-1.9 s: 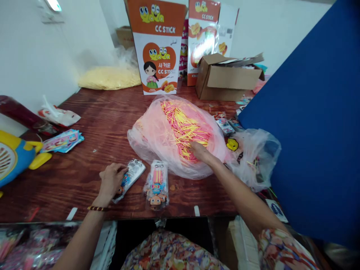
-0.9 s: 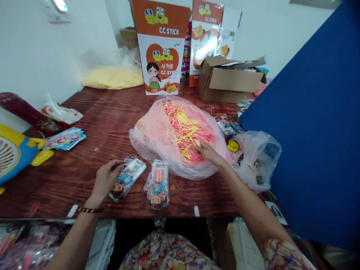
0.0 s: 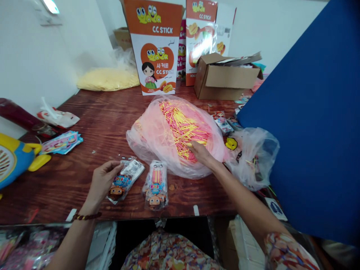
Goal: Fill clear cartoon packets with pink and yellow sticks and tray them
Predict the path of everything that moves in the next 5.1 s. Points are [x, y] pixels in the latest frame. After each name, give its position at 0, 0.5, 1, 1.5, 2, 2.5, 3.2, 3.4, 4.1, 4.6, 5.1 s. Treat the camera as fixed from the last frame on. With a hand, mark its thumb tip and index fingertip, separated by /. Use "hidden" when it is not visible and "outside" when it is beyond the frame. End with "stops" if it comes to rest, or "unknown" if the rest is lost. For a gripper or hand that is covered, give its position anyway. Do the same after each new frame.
clear cartoon packet: [121, 180] [123, 181] [122, 181] [125, 181] [140, 191] [142, 187] [143, 184] [143, 185] [153, 186] [156, 184] [158, 184]
bunch of mostly yellow sticks: [190, 145] [186, 147] [194, 144] [197, 143] [151, 162] [159, 150] [145, 167] [143, 174] [154, 179] [157, 178] [157, 175]
left hand: [125, 166]/[123, 165] [128, 167]/[125, 166] [128, 167]/[124, 167] [130, 167]/[127, 167] [149, 174]/[146, 179] [144, 175]/[146, 181] [143, 170]/[146, 171] [142, 169]/[145, 170] [152, 174]/[155, 177] [154, 175]/[157, 176] [152, 171]/[154, 168]
right hand: [188, 147]/[188, 150] [187, 151]/[183, 151] [191, 147]/[192, 149] [193, 143]/[191, 144] [150, 167]/[151, 171] [157, 145]/[157, 145] [146, 164]/[142, 149] [147, 169]/[141, 158] [164, 171]/[163, 171] [161, 173]/[161, 178] [174, 161]/[173, 163]

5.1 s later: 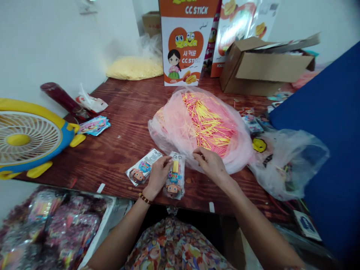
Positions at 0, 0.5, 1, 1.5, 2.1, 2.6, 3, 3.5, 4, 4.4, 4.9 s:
clear cartoon packet: [144, 167] [144, 167] [144, 167] [144, 165] [142, 167] [142, 164] [152, 167] [160, 174] [165, 173] [167, 169] [168, 168]
bunch of pink sticks: hidden hidden hidden hidden [215, 141] [211, 146] [205, 141] [169, 146] [175, 142] [185, 132] [176, 138]
left hand: [171, 162]/[172, 160] [147, 158]/[146, 155] [146, 161]/[143, 157] [147, 158]/[143, 159] [145, 155]/[145, 155] [147, 152]/[145, 153] [159, 154]/[156, 156] [165, 159]/[163, 162] [166, 160]/[164, 167] [166, 158]/[167, 165] [166, 157]/[165, 164]
right hand: [194, 156]/[193, 157] [219, 150]/[216, 152] [208, 152]/[206, 150] [216, 150]/[213, 151] [211, 146]/[215, 152] [208, 151]/[215, 154] [203, 149]/[207, 154] [169, 151]/[173, 154] [171, 145]/[175, 148] [180, 132]/[172, 134] [169, 140]/[163, 140]

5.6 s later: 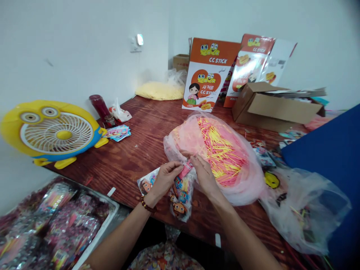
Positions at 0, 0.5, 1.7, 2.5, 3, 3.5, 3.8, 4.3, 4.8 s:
clear cartoon packet: [181, 178] [180, 169] hidden hidden [266, 193] [248, 179] [236, 176] [202, 176] [193, 183]
bunch of pink sticks: [186, 169] [181, 166] hidden hidden [268, 179] [252, 172] [240, 167] [204, 168] [196, 174]
left hand: [185, 167]/[185, 170] [179, 161]/[181, 160] unknown
right hand: [192, 155]/[182, 152] [189, 161]/[187, 159] unknown

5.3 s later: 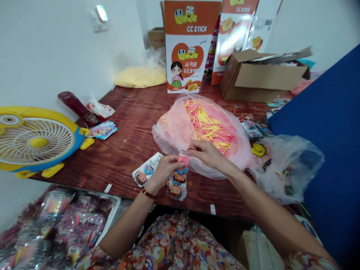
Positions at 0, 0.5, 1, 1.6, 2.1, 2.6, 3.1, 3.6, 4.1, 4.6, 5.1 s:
clear cartoon packet: [182, 167] [179, 177] [179, 174] [181, 174] [179, 178] stops
clear cartoon packet: [147, 170] [147, 170] [147, 170] [147, 170] [147, 170] [147, 170] [150, 167] [156, 158] [186, 166] [153, 164] [174, 166]
bunch of pink sticks: [183, 160] [180, 168] stops
bunch of pink and yellow sticks: hidden hidden hidden hidden hidden [221, 142] [219, 146] [222, 141] [210, 143] [202, 147] [189, 143]
left hand: [187, 163]/[186, 161] [175, 174]/[173, 166] [178, 174]/[174, 160] [181, 175]/[176, 161] [157, 162]/[153, 156] [155, 159]/[153, 155] [152, 156]/[152, 157] [160, 147]/[157, 148] [196, 152]/[194, 156] [153, 151]/[156, 149] [183, 154]/[179, 157]
right hand: [187, 150]/[189, 154] [186, 159]/[187, 164] [207, 155]/[205, 156] [214, 159]/[211, 156] [219, 154]/[215, 156] [218, 145]/[217, 148] [215, 149]/[216, 152] [219, 143]/[216, 143] [206, 147]/[207, 149] [199, 149]/[202, 152] [187, 147]/[191, 151]

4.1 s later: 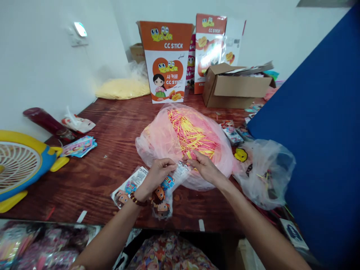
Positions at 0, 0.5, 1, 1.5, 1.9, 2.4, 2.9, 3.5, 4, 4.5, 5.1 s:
clear cartoon packet: [167, 182] [134, 182] [153, 184] [168, 179] [170, 179] [173, 174] [168, 163] [163, 168] [160, 169] [161, 171] [164, 176]
bunch of pink and yellow sticks: [190, 155] [184, 159] [169, 157] [194, 149] [187, 153] [178, 165] [171, 158] [166, 159] [162, 160] [165, 163] [168, 166]
left hand: [177, 166]/[176, 170] [134, 167]/[138, 164] [163, 169]/[160, 173] [172, 169]/[170, 178] [175, 166]/[174, 173] [179, 162]/[179, 163] [168, 154]/[173, 153] [170, 163]/[170, 164] [166, 165]/[167, 164] [169, 168]/[168, 170] [171, 170]/[168, 175]
right hand: [186, 160]/[188, 161] [181, 161]/[184, 164] [166, 162]/[170, 166] [192, 145]/[190, 144] [185, 150]/[181, 154] [182, 152]/[174, 149] [184, 147]/[178, 144] [171, 156]/[172, 157] [164, 160]/[168, 162] [170, 150]/[170, 154] [171, 157]/[171, 158]

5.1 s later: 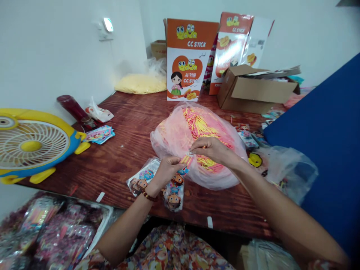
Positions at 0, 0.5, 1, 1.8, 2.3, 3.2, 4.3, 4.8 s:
clear cartoon packet: [182, 169] [182, 170] [182, 172] [157, 161] [157, 175] [177, 188] stops
clear cartoon packet: [144, 177] [144, 177] [144, 177] [144, 177] [144, 177] [144, 177] [142, 166] [169, 170]
bunch of pink and yellow sticks: [186, 160] [185, 162] [187, 164] [158, 154] [160, 169] [177, 179] stops
left hand: [188, 165]/[184, 170] [189, 165]/[182, 172] [190, 169]/[183, 174] [162, 159]/[159, 158] [162, 174]/[161, 170] [168, 177]/[163, 165] [145, 157]/[143, 157] [173, 161]/[167, 162]
right hand: [191, 152]/[190, 153] [189, 156]/[188, 156] [190, 158]/[191, 158] [211, 151]/[211, 152] [215, 156]/[220, 162] [217, 160]/[219, 164] [223, 156]/[227, 162] [219, 166]/[215, 165]

